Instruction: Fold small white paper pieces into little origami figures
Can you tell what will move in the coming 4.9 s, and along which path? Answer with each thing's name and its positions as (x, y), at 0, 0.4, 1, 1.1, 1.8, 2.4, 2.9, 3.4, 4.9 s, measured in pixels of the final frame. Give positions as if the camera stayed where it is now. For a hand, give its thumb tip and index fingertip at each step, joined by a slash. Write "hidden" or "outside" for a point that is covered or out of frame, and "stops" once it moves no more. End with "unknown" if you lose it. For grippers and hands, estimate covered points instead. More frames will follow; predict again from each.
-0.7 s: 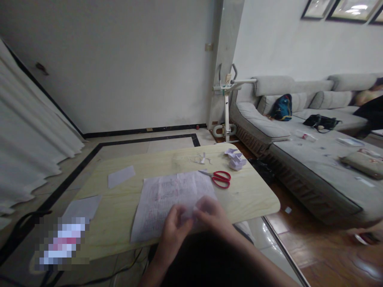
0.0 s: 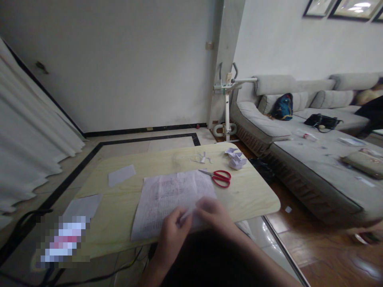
small folded white paper piece: (188, 216) (189, 216) (188, 214) (188, 213) (191, 212) (192, 211) (190, 211) (190, 213) (196, 213)
left hand: (192, 214)/(192, 216) (196, 217)/(195, 226) (193, 215)/(193, 225) (193, 215)/(192, 223) (189, 210)/(189, 218) (189, 209)/(190, 217) (189, 210)/(190, 215) (193, 212)/(193, 217) (188, 209)/(189, 209)
right hand: (194, 209)/(197, 211) (194, 209)/(197, 212) (194, 209)/(197, 216) (194, 211)/(199, 217) (192, 212)/(196, 213) (194, 206)/(197, 211) (194, 206)/(198, 213) (195, 207)/(200, 212) (196, 220)/(191, 214)

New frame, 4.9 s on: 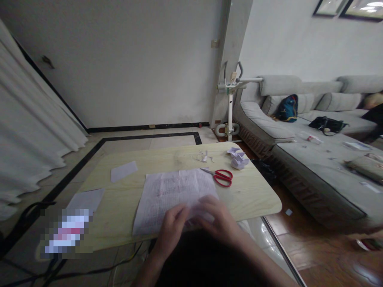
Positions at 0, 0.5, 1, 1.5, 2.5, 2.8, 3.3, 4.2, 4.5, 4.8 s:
left hand: (189, 207)/(190, 207) (189, 208)/(191, 206) (189, 207)/(192, 209) (193, 210)/(194, 216) (195, 212)/(192, 216) (196, 212)/(192, 220) (186, 204)/(187, 216) (184, 203)/(186, 202) (184, 203)/(184, 205) (187, 206)/(187, 206)
right hand: (197, 218)/(192, 211) (200, 214)/(194, 214) (200, 210)/(197, 201) (197, 207)/(202, 216) (198, 207)/(205, 217) (200, 206)/(205, 216) (200, 205)/(199, 207) (200, 203)/(202, 211) (199, 207)/(199, 209) (199, 206)/(198, 209)

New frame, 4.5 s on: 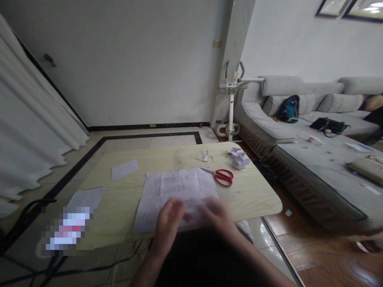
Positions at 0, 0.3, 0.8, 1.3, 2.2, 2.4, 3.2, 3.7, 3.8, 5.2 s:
left hand: (185, 202)/(184, 205) (187, 205)/(187, 205) (192, 210)/(190, 202) (190, 207)/(188, 204) (184, 207)/(186, 204) (185, 207)/(184, 205) (188, 211)/(187, 207) (194, 209)/(198, 208) (193, 208)/(198, 205) (191, 206)/(191, 205)
right hand: (200, 206)/(199, 209) (199, 206)/(198, 209) (200, 203)/(203, 211) (204, 218)/(200, 198) (202, 214)/(196, 204) (202, 215)/(197, 203) (202, 212)/(202, 215) (199, 207)/(202, 211) (198, 207)/(202, 214) (203, 199)/(206, 208)

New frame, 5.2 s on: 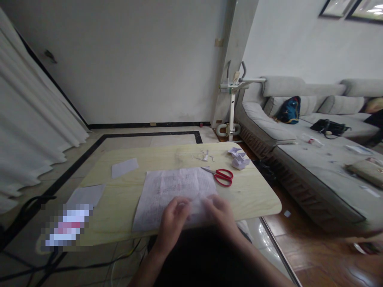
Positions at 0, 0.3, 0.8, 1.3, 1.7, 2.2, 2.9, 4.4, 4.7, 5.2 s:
left hand: (191, 205)/(190, 204) (188, 202)/(190, 203) (191, 206)/(191, 207) (193, 201)/(194, 205) (194, 202)/(195, 207) (197, 203)/(197, 208) (195, 203)/(193, 208) stops
right hand: (203, 198)/(205, 207) (201, 198)/(204, 208) (204, 197)/(207, 209) (202, 199)/(203, 207) (202, 198)/(204, 208) (202, 197)/(205, 208) (198, 201)/(201, 211) stops

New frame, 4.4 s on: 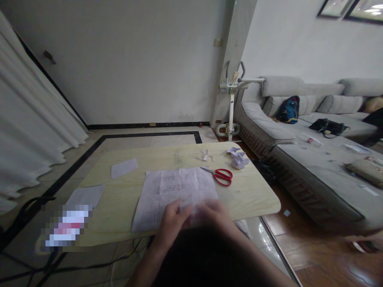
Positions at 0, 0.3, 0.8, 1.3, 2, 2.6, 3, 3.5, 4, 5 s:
left hand: (193, 204)/(190, 208) (193, 204)/(190, 206) (192, 205)/(192, 208) (191, 207)/(189, 215) (187, 203)/(184, 216) (196, 212)/(195, 221) (195, 211)/(196, 215) (193, 207)/(190, 204) (191, 203)/(192, 214) (190, 202)/(192, 202)
right hand: (197, 204)/(199, 216) (198, 202)/(201, 215) (197, 204)/(200, 213) (196, 206)/(201, 212) (198, 203)/(205, 214) (197, 202)/(199, 208) (197, 204)/(198, 207) (198, 204)/(200, 210) (197, 205)/(205, 214) (197, 212)/(197, 193)

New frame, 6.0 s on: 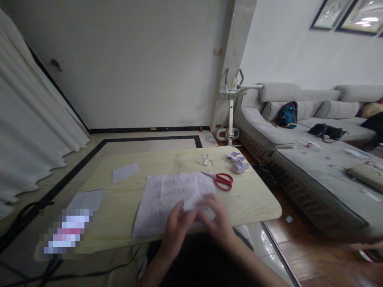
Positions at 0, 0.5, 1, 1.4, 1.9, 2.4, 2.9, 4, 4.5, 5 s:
left hand: (193, 210)/(189, 201) (192, 208)/(188, 203) (189, 204)/(189, 207) (187, 203)/(187, 210) (188, 204)/(191, 215) stops
right hand: (199, 210)/(196, 208) (196, 213)/(195, 209) (196, 213)/(192, 212) (192, 212)/(197, 213) (197, 205)/(200, 208) (197, 204)/(198, 215) (197, 204)/(197, 215) (197, 203)/(198, 215) (198, 202)/(198, 215) (194, 206)/(197, 214)

